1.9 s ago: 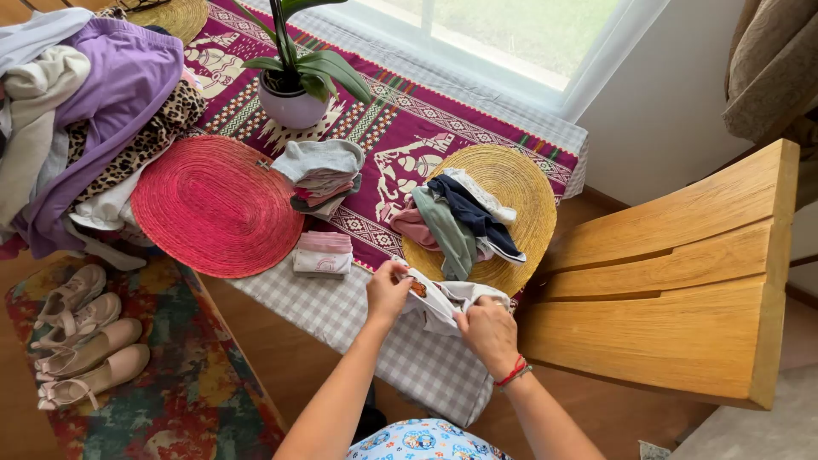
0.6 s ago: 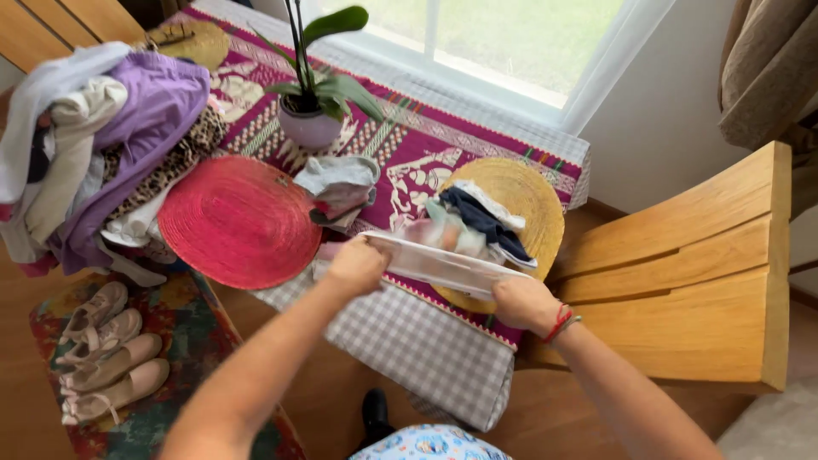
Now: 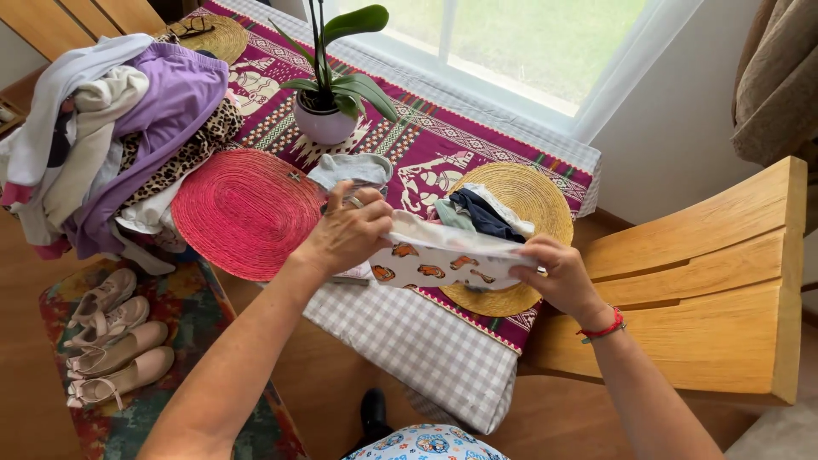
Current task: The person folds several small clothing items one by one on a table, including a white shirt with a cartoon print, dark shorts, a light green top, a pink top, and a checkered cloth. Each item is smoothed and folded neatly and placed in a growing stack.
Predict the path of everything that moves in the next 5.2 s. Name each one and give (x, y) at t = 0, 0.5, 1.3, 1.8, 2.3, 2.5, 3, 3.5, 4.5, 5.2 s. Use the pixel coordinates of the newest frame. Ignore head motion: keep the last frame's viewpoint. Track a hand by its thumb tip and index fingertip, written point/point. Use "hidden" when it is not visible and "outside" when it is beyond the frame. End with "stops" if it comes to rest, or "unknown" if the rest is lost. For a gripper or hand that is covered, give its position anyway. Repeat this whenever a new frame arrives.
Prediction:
white underwear with orange cartoon print: (445, 259) (439, 304) (432, 325) (440, 289) (428, 304) (428, 303) (424, 297) (417, 309) (423, 304) (424, 307)
left hand: (394, 241)/(385, 229) (408, 341)/(405, 338) (379, 367)/(380, 368) (405, 265)/(406, 258) (381, 341)/(381, 335) (394, 350)/(385, 345) (418, 325)/(419, 302) (397, 265)/(387, 248) (377, 352)/(378, 353) (373, 354)/(378, 348)
right hand: (511, 272)/(516, 265) (440, 235)/(435, 205) (494, 315)/(493, 305) (494, 294)/(491, 284) (485, 331)/(473, 326) (484, 332)/(474, 331) (434, 321)/(426, 309) (437, 268)/(435, 257) (467, 356)/(460, 349) (444, 379)/(449, 357)

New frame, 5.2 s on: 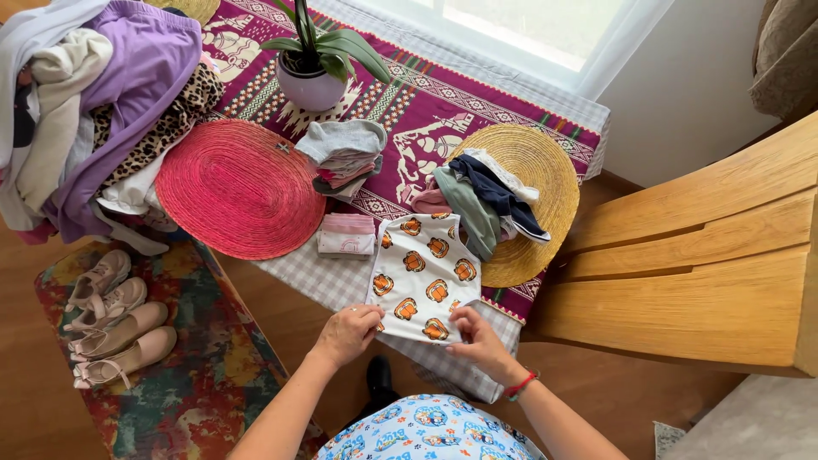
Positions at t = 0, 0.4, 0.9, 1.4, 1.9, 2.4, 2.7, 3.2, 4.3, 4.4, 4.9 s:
white underwear with orange cartoon print: (424, 277) (425, 270) (425, 261) (424, 263) (432, 278) (424, 285) (424, 289) (429, 280) (429, 298) (428, 297) (436, 299)
left hand: (374, 326)/(378, 321) (387, 298)/(388, 298) (417, 316)/(415, 295) (385, 270)/(381, 263) (407, 325)/(419, 313) (395, 277)/(391, 270) (382, 262)/(380, 258) (380, 261)/(375, 240) (413, 336)/(412, 299) (405, 336)/(405, 307) (442, 327)/(438, 321)
right hand: (446, 349)/(451, 327) (454, 307)/(458, 307) (431, 308)/(422, 292) (467, 266)/(469, 263) (462, 316)/(446, 302) (453, 264)/(451, 257) (444, 245)/(454, 230) (464, 248)/(448, 227) (466, 296)/(479, 267) (470, 293)/(489, 275) (452, 274)/(473, 258)

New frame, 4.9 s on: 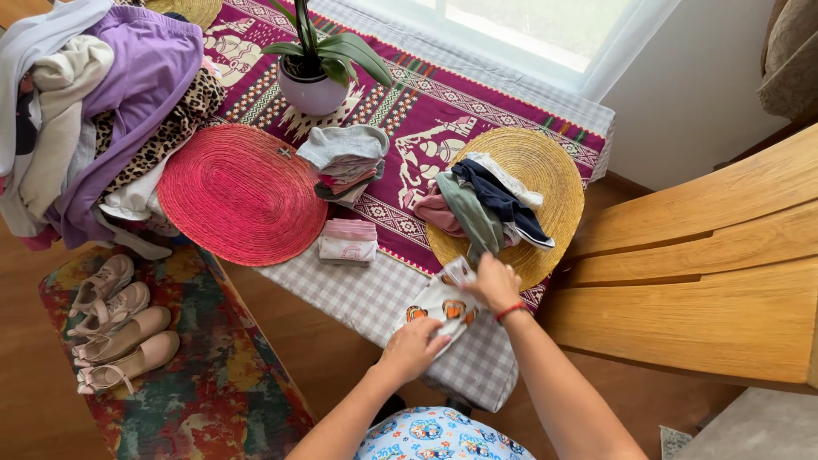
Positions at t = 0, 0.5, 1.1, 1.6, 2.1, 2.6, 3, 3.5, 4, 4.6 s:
white underwear with orange cartoon print: (441, 307) (431, 290) (442, 293) (435, 302) (373, 269) (357, 233) (356, 222) (346, 224) (354, 226) (349, 237)
navy and white underwear: (501, 202) (501, 202) (501, 202) (501, 202) (501, 202) (501, 202) (501, 202) (501, 202) (501, 202) (468, 208)
left hand: (447, 335)/(443, 329) (403, 264)/(434, 274) (432, 301)/(432, 295) (425, 299)/(408, 278) (362, 263)/(341, 231) (339, 232)/(319, 224) (358, 237)/(351, 215) (329, 222)/(318, 211) (366, 245)/(360, 215) (387, 241)/(378, 224)
right hand: (457, 281)/(479, 265) (439, 305)/(424, 301) (431, 342)/(423, 318) (493, 224)/(504, 199) (375, 266)/(369, 245) (361, 242)/(373, 222) (366, 239)/(380, 232) (340, 219)/(353, 190) (372, 231)/(370, 207) (470, 236)/(475, 230)

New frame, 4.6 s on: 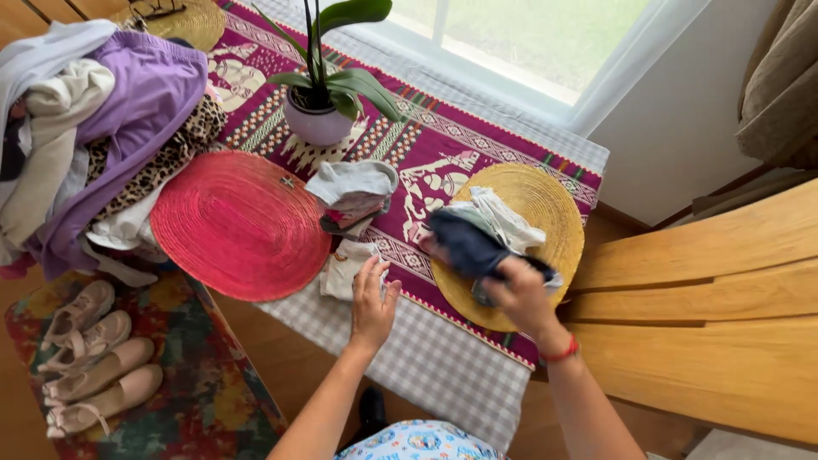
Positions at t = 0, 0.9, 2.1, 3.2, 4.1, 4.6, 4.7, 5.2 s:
navy and white underwear: (479, 250) (440, 337) (452, 331) (447, 322) (446, 326) (431, 331) (434, 326) (432, 319)
left hand: (397, 281)/(387, 263) (416, 319)/(417, 317) (414, 376)/(411, 373) (459, 391)/(456, 338) (466, 377)/(461, 335) (450, 413)/(439, 394) (446, 371)/(443, 355) (443, 328)/(439, 298)
right hand: (482, 280)/(488, 273) (483, 316)/(476, 301) (462, 260)/(457, 233) (461, 393)/(461, 351) (466, 301)/(482, 291) (449, 282)/(447, 246) (451, 284)/(445, 248) (475, 305)/(472, 286)

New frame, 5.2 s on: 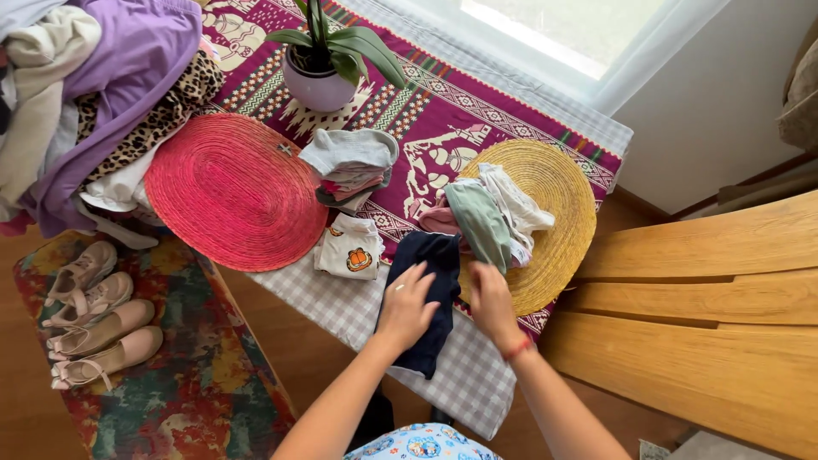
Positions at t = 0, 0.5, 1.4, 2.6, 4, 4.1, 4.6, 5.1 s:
navy and white underwear: (422, 299) (419, 301) (445, 278) (423, 300) (428, 321) stops
left hand: (433, 309)/(431, 278) (409, 362)/(404, 356) (408, 248)/(411, 243) (401, 350)/(405, 337) (401, 332)/(406, 325) (406, 332)/(407, 321) (406, 348)/(401, 318) (436, 392)/(436, 351)
right hand: (469, 288)/(466, 268) (424, 385)/(420, 356) (486, 253)/(505, 226) (441, 362)/(437, 338) (451, 339)/(453, 333) (446, 340)/(453, 330) (445, 350)/(456, 335) (441, 376)/(447, 376)

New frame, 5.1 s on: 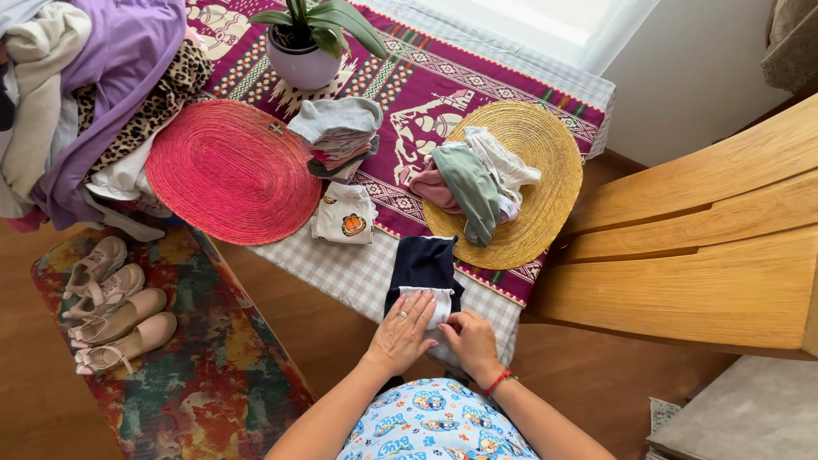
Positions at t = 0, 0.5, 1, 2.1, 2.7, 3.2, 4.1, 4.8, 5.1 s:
navy and white underwear: (423, 281) (425, 275) (435, 280) (435, 263) (429, 268) (434, 271) (431, 262) (430, 276) (432, 294)
left hand: (437, 340)/(435, 301) (446, 346)/(448, 307) (418, 247)/(422, 226) (429, 237)/(426, 215) (443, 234)/(444, 229) (435, 288)/(440, 288) (437, 296)/(444, 267) (407, 284)/(404, 286) (401, 317)/(399, 293)
right hand: (441, 326)/(447, 326) (445, 316)/(450, 311) (470, 244)/(464, 235) (446, 220)/(452, 213) (432, 281)/(434, 260) (459, 275)/(461, 266) (431, 276)/(423, 264) (427, 313)/(426, 275) (439, 325)/(422, 318)

